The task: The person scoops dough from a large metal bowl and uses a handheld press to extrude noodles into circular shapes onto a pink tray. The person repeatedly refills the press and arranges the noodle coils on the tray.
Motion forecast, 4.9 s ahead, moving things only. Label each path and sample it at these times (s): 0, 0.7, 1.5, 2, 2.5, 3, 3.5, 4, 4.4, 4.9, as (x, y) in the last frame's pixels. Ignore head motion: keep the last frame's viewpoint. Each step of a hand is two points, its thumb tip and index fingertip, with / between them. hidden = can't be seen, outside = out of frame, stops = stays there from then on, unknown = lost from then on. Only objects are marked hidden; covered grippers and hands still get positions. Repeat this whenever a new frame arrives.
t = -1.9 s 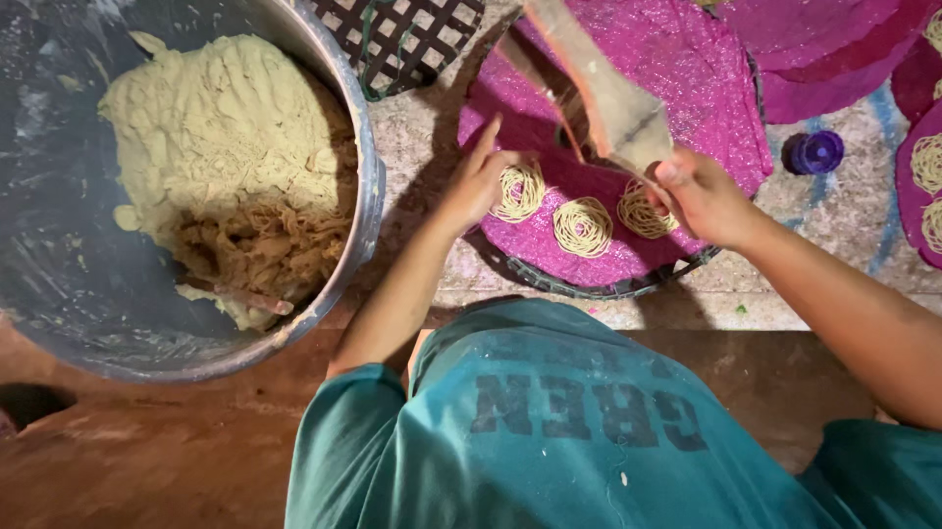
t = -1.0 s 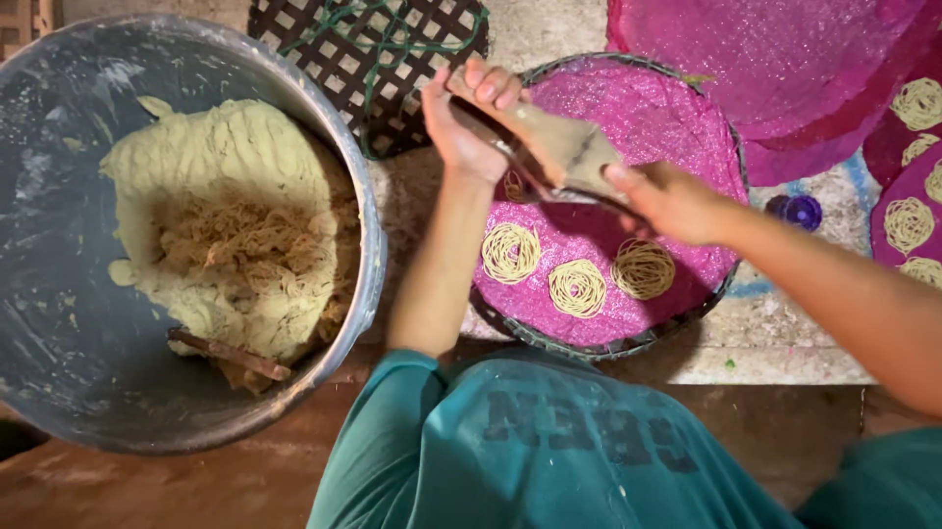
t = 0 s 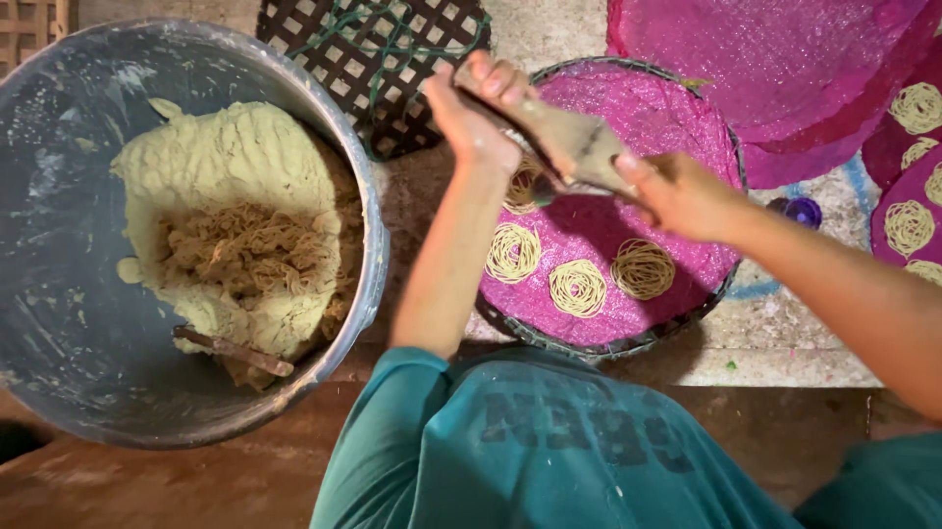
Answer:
wooden noodle press: (562, 141) (611, 105) (526, 437) (248, 495) (36, 360) outside outside outside (90, 375) (56, 388)
flat wooden dough spatula: (234, 351) (234, 351) (234, 351) (234, 351) (234, 351) (233, 367) (232, 387) (231, 413) (80, 398) outside
left hand: (446, 55)/(481, 76) (527, 134)/(527, 116) (510, 487)/(598, 386) (246, 473)/(253, 398) (94, 433)/(100, 404) (26, 407)/outside (16, 408)/outside (4, 408)/outside (135, 410)/(78, 362) (130, 408)/(71, 365)
right hand: (624, 157)/(632, 207) (660, 146)/(650, 176) (656, 458)/(655, 364) outside/(434, 487) (121, 342)/outside (263, 392)/(254, 370) (217, 352)/(215, 342) (261, 421)/(245, 394) (168, 366)/(147, 349) (74, 490)/(64, 477)

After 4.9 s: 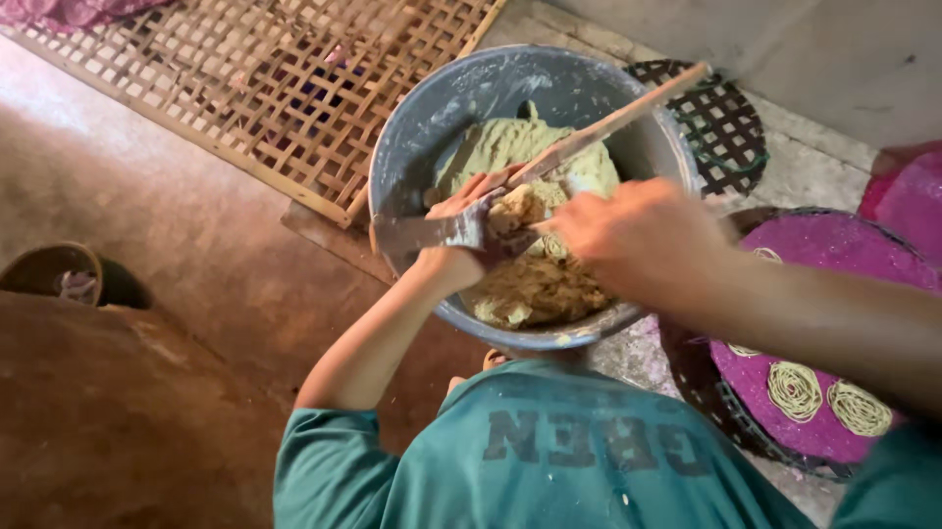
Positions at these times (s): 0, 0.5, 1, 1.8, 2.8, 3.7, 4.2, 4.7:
wooden noodle press: (497, 203) (496, 197) (486, 177) (443, 129) (800, 357) outside (885, 354) (885, 334)
flat wooden dough spatula: (542, 226) (539, 211) (536, 196) (553, 208) (538, 251) stops
left hand: (520, 242)/(521, 193) (512, 236)/(509, 175) (493, 200)/(496, 157) (463, 174)/(431, 104) (690, 390)/(708, 339) (906, 295)/outside (793, 232)/(811, 241) (795, 206)/(824, 222)
right hand: (597, 242)/(585, 234) (556, 241)/(549, 213) (610, 210)/(579, 191) (560, 236)/(546, 202) outside outside outside/(906, 453) outside/(908, 424)

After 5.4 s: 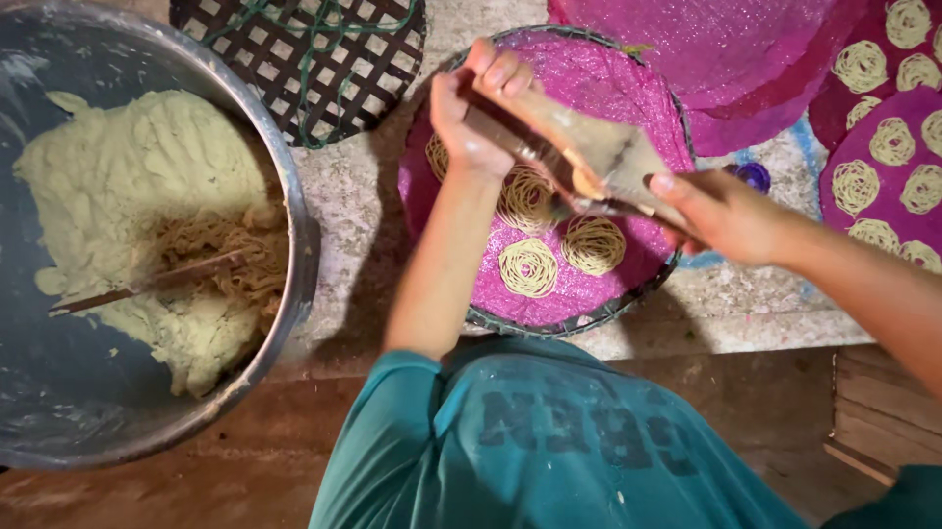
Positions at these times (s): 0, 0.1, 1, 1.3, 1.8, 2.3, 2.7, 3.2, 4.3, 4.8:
wooden noodle press: (583, 154) (593, 135) (648, 127) (659, 152) (616, 131) (618, 121) (621, 99) (655, 104) (605, 111) (560, 186)
left hand: (461, 62)/(476, 72) (470, 45)/(490, 48) (510, 189)/(533, 157) (543, 111)/(537, 65) (509, 23)/(536, 54) (498, 6)/(529, 35) outside/(536, 10) (556, 6)/(601, 20) outside/(518, 29) (563, 226)/(571, 198)
right hand: (657, 179)/(668, 230) (667, 164)/(677, 211) (708, 190)/(669, 213) (732, 198)/(681, 238) (681, 158)/(680, 201) (684, 150)/(692, 207) (686, 132)/(690, 185) (718, 132)/(720, 174) (665, 128)/(680, 170) (670, 262)/(712, 160)

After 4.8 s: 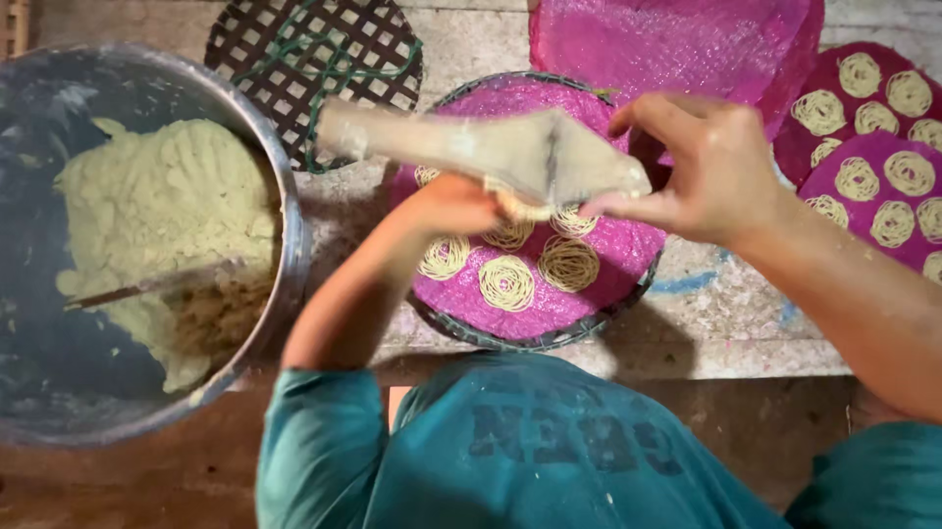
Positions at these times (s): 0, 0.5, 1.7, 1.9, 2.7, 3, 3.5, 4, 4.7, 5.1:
wooden noodle press: (515, 169) (398, 421) outside outside outside outside outside outside outside outside
flat wooden dough spatula: (155, 285) (155, 285) (222, 228) (59, 240) (167, 211) (172, 191) (143, 207) (121, 262) (165, 305) (177, 276)
left hand: (526, 215)/(536, 193) (334, 422)/(367, 349) outside outside/(14, 394) outside outside (11, 335)/outside (52, 338)/outside outside outside
right hand: (589, 209)/(623, 131) (511, 420)/(525, 393) (215, 236)/(212, 227) (83, 266)/outside (101, 240)/(91, 231) (123, 228)/(116, 201) (111, 236)/(32, 224) (39, 302)/(59, 284) (80, 352)/(32, 328) (85, 338)/(70, 312)

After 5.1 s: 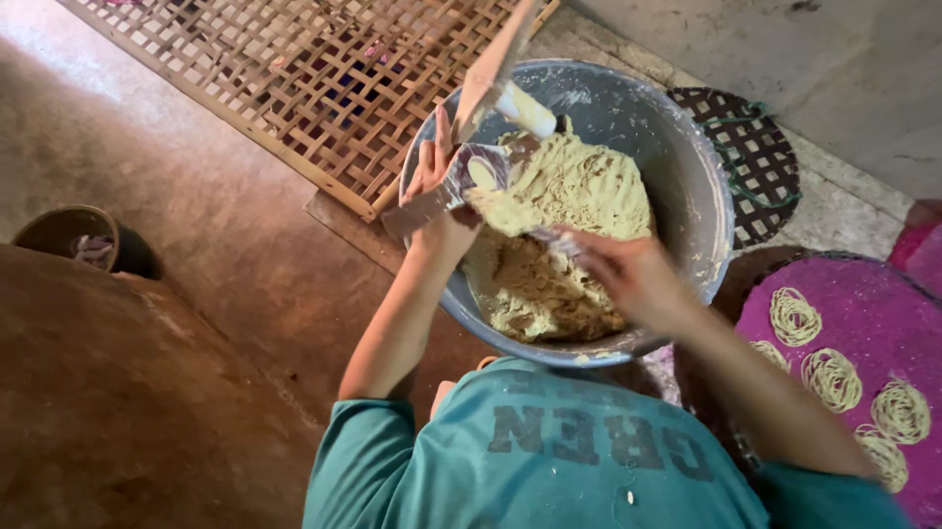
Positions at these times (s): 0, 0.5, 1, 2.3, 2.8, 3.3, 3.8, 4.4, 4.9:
wooden noodle press: (480, 147) (506, 209) (475, 182) (794, 429) outside outside outside outside outside
flat wooden dough spatula: (553, 240) (567, 243) (561, 223) (509, 226) stops
round woven tray with pink mesh liner: (854, 382) (854, 382) (854, 382) (854, 382) (854, 382) (810, 369) (870, 330) outside outside
left hand: (480, 172)/(468, 130) (506, 242)/(498, 203) (477, 214)/(474, 167) (790, 443)/(804, 419) outside (814, 276)/(799, 258) (774, 362)/(750, 332) outside (887, 228)/(912, 236)
right hand: (578, 262)/(561, 234) (611, 265)/(587, 247) (624, 248)/(599, 228) (886, 504)/(937, 513) outside outside outside outside outside

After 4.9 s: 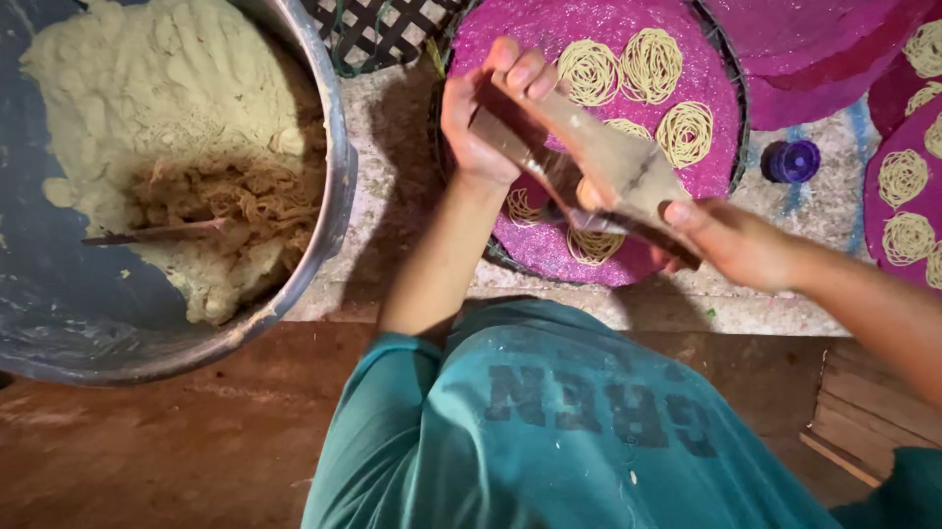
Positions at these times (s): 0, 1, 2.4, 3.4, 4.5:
wooden noodle press: (601, 176) (596, 181) (565, 108) (562, 69) (610, 52)
left hand: (472, 70)/(498, 70) (468, 65)/(495, 79) outside/(454, 1) outside (496, 51)/(506, 58)
right hand: (676, 206)/(658, 257) (664, 213)/(660, 267) (637, 131)/(632, 188) (634, 85)/(639, 133) (654, 102)/(648, 135)

